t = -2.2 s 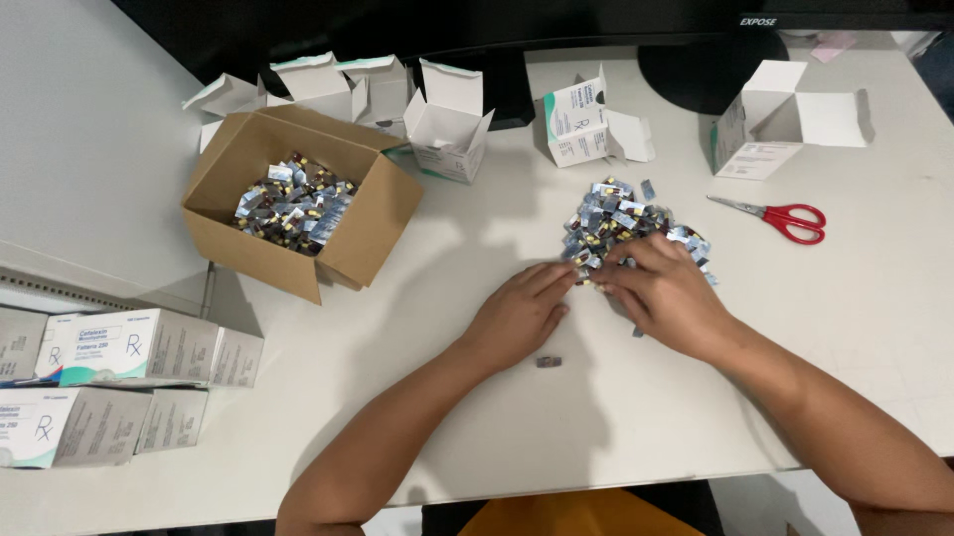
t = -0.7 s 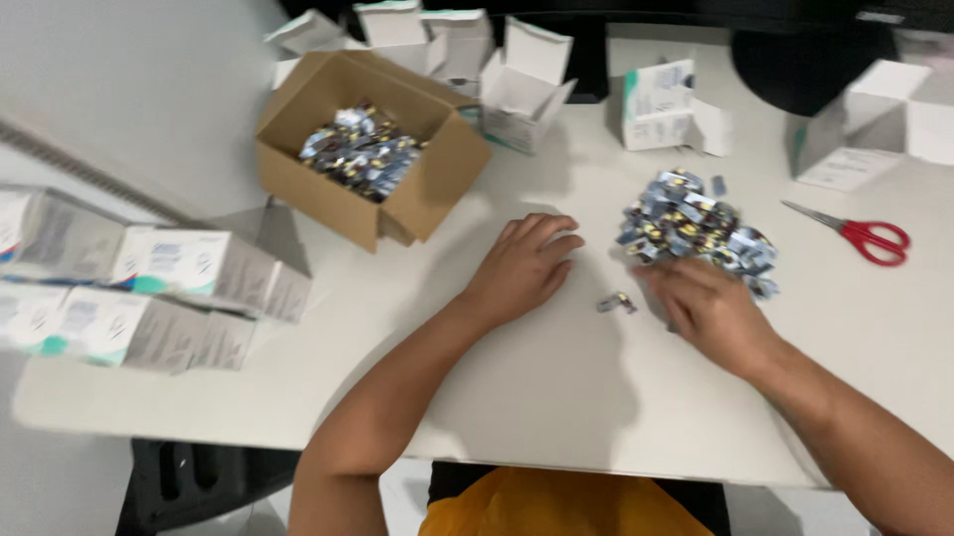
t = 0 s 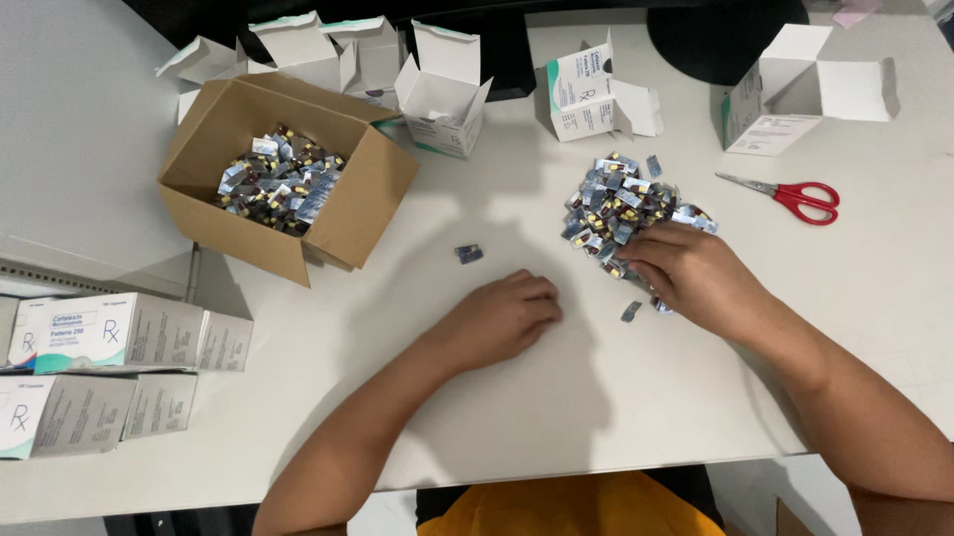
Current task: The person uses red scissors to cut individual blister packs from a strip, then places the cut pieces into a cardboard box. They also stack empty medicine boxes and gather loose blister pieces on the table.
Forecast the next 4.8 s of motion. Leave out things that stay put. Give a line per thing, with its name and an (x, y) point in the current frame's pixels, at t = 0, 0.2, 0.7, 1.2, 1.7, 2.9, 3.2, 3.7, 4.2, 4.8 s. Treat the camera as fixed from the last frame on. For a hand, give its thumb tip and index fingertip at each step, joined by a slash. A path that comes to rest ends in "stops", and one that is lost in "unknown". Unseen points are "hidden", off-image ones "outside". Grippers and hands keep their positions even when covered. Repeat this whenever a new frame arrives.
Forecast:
cut capsule blister piece: (540, 341) (540, 341) (540, 341) (473, 308) (416, 286) (433, 284) stops
cut capsule blister piece: (630, 311) (630, 311) (596, 302) (574, 308) (518, 293) hidden hidden hidden hidden hidden
left hand: (542, 329)/(552, 321) (497, 319)/(495, 314) (452, 281)/(460, 277) (478, 325)/(491, 291) (411, 285)/(425, 258) (559, 287)/(568, 260) (582, 252)/(582, 235) (496, 250)/(503, 237) (584, 246)/(577, 239) (571, 245)/(571, 223)
right hand: (632, 266)/(622, 255) (628, 284)/(615, 270) (627, 328)/(600, 297) (583, 315)/(569, 300) (524, 305)/(521, 294) (656, 242)/(649, 229) (656, 237)/(652, 227) (648, 239)/(646, 226) (642, 247)/(643, 235) (641, 249)/(642, 237)

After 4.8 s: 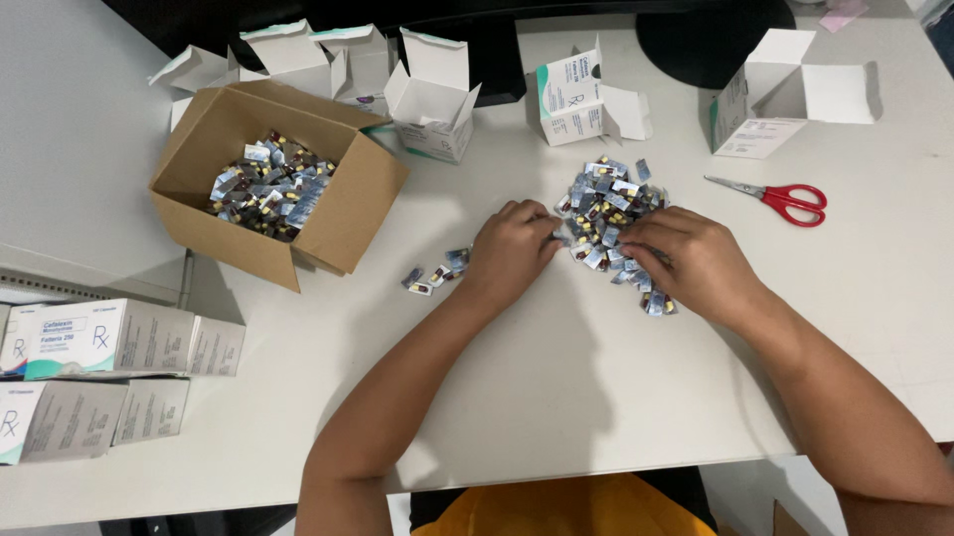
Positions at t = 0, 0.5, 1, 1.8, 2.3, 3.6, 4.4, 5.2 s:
left hand: (558, 248)/(558, 226) (468, 214)/(467, 194) (482, 253)/(473, 247) (451, 267)/(444, 253) (497, 253)/(465, 205) (573, 338)/(584, 325) (565, 338)/(566, 281) (565, 341)/(566, 285)
right hand: (626, 251)/(626, 240) (634, 251)/(631, 237) (630, 254)/(628, 241) (630, 250)/(626, 237) (622, 255)/(620, 242) (663, 265)/(661, 253) (631, 291)/(625, 282) (659, 315)/(648, 307)

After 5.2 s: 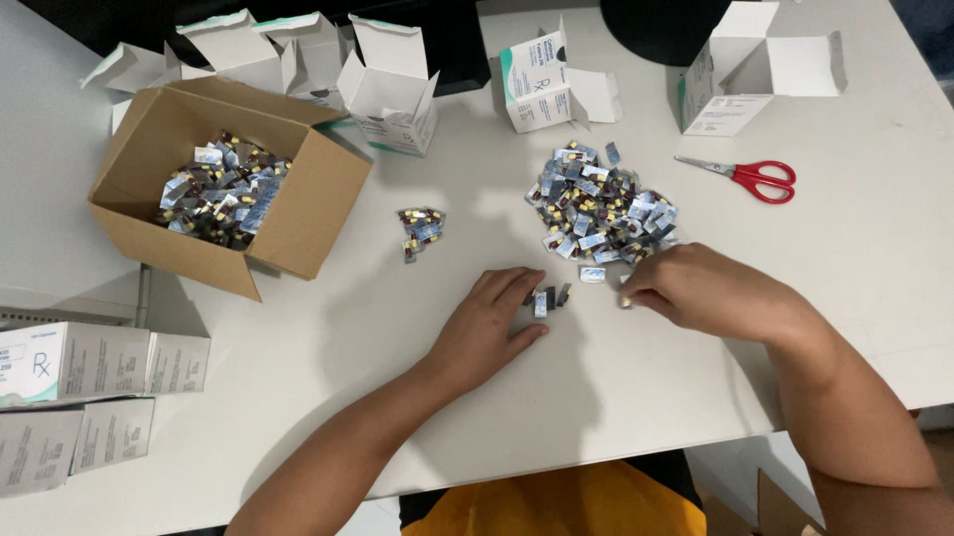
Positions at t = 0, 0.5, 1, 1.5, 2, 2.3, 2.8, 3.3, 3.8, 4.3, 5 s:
cut capsule blister piece: (625, 301) (612, 306) (612, 306) (612, 306) (560, 305) (556, 307) (556, 307) (556, 307) hidden hidden hidden
cut capsule blister piece: hidden hidden hidden hidden hidden (622, 286) (623, 284) (578, 305) (568, 308) (568, 308) hidden
small bunch of blister pieces: (546, 299) (546, 299) (549, 300) (547, 319) (538, 315) (543, 311) (543, 311) (543, 311) (543, 311) (543, 311) (449, 320)
left hand: (541, 332)/(539, 275) (543, 331)/(541, 275) (541, 322)/(546, 297) (558, 334)/(556, 308) (553, 340)/(548, 272) (548, 336)/(544, 271) (547, 338)/(542, 274) (550, 338)/(543, 272) (549, 336)/(545, 271) (549, 337)/(544, 271) (549, 326)/(555, 310)
right hand: (634, 300)/(623, 292) (600, 294)/(592, 281) (605, 285)/(602, 276) (605, 287)/(602, 277) (581, 309)/(569, 293) (649, 267)/(637, 255) (646, 277)/(638, 271) (594, 309)/(590, 300) (596, 276)/(590, 267) (611, 284)/(603, 275) (616, 256)/(604, 248)

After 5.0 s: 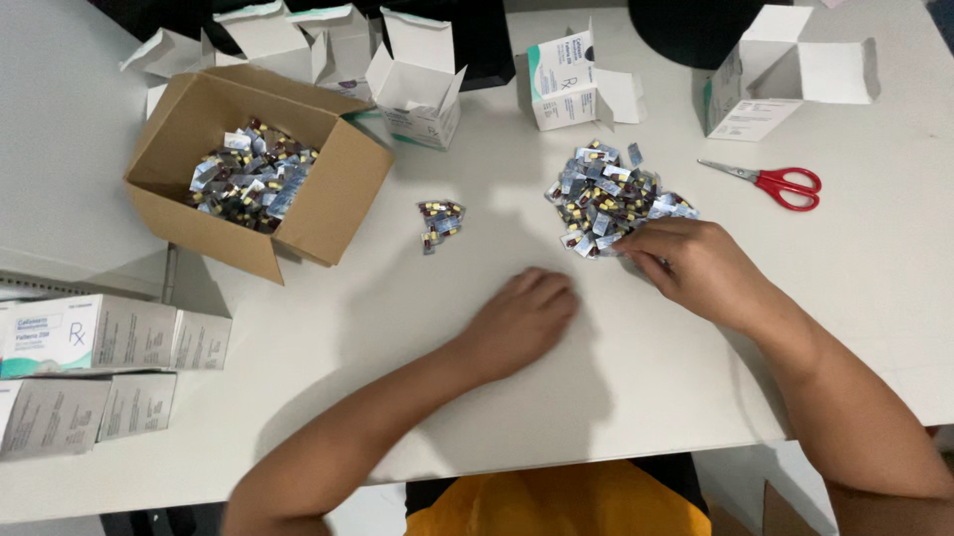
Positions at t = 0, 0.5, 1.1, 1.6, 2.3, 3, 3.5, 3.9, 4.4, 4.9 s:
small bunch of blister pieces: (466, 311) (405, 314) (386, 314) stops
small bunch of blister pieces: hidden hidden (595, 286) (577, 306) (555, 318) stops
left hand: (562, 323)/(569, 308) (426, 318)/(414, 298) (561, 250)/(569, 222) (557, 251)/(569, 223) (556, 246)/(570, 221) (551, 244)/(565, 226) (549, 264)/(563, 246) (551, 263)/(560, 248) (561, 266)/(567, 255) (545, 265)/(559, 249)
right hand: (632, 257)/(621, 248) (640, 251)/(630, 240) (616, 284)/(612, 271) (603, 308)/(597, 297) (614, 280)/(598, 268) (639, 245)/(616, 229) (617, 258)/(604, 246) (617, 280)/(569, 257) (619, 269)/(590, 256) (581, 282)/(572, 266)

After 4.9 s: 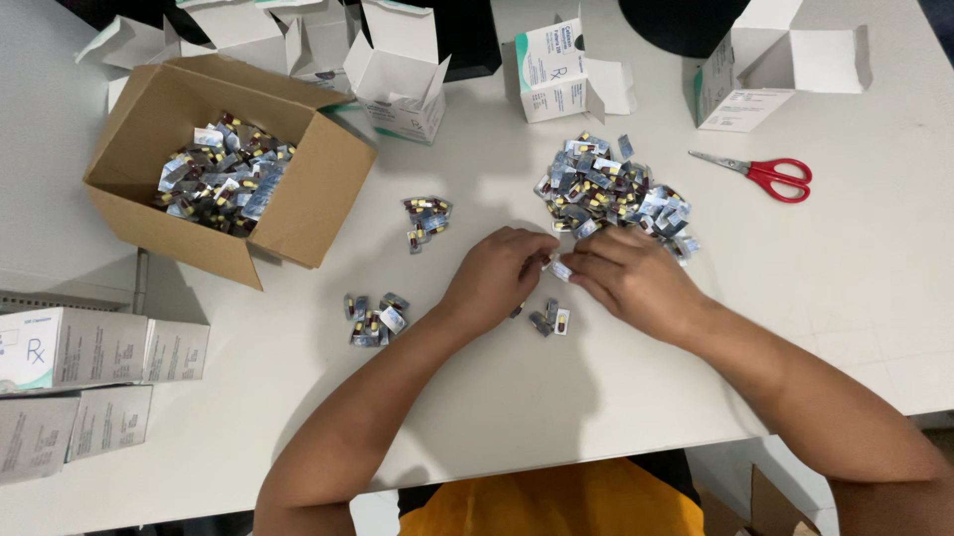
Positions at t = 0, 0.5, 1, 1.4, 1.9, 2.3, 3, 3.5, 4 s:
cut capsule blister piece: hidden hidden hidden hidden hidden (664, 258) (669, 298) stops
cut capsule blister piece: hidden hidden hidden hidden hidden hidden (707, 253) (706, 247) (589, 311)
left hand: (538, 262)/(552, 246) (536, 243)/(542, 210) (531, 230)/(541, 214) (529, 227)/(544, 219) (571, 279)/(586, 260) (576, 282)/(592, 270) (576, 279)/(593, 269) (573, 277)/(591, 267) (565, 268)/(585, 263)
right hand: (576, 280)/(566, 263) (581, 298)/(571, 286) (565, 324)/(551, 306) (585, 313)/(566, 293) (651, 253)/(627, 238) (678, 271)/(670, 261) (721, 250)/(710, 238) (700, 258)/(699, 247) (688, 262)/(679, 246)

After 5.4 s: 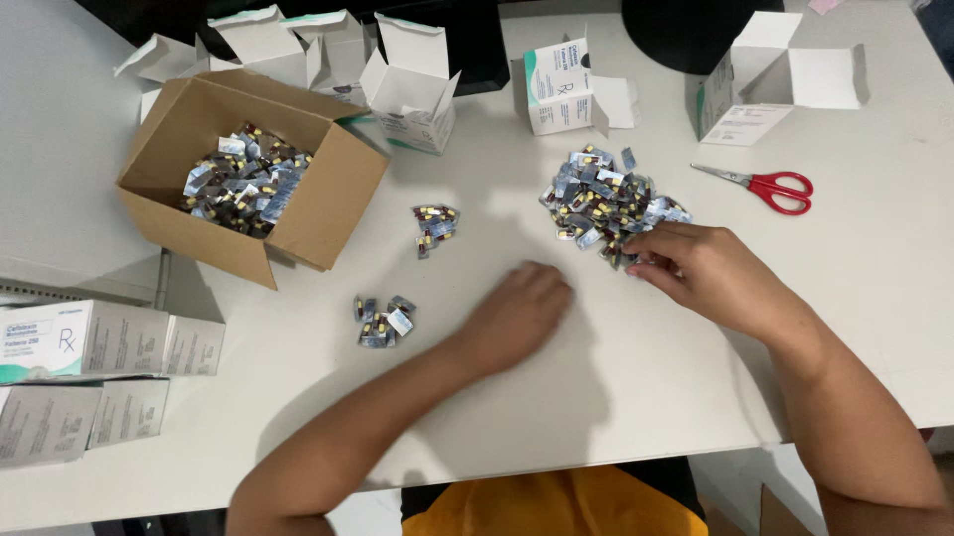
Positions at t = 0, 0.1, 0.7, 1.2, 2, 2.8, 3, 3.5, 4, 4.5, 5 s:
cut capsule blister piece: hidden hidden hidden hidden (636, 286) (631, 311) stops
cut capsule blister piece: hidden hidden hidden hidden hidden hidden (674, 240) (675, 249) (649, 289) (639, 303) (646, 306)
left hand: (554, 313)/(561, 297) (521, 289)/(525, 277) (520, 288)/(538, 248) (564, 262)/(586, 240) (578, 271)/(595, 247) stops
right hand: (631, 273)/(630, 250) (634, 273)/(633, 250) (675, 252)/(667, 239) (658, 280)/(646, 268) (650, 292)/(633, 280) (676, 256)/(670, 234) (682, 254)/(674, 237) (692, 254)/(683, 235) (655, 304)/(652, 287) (651, 308)/(637, 292) (637, 325)/(616, 302)

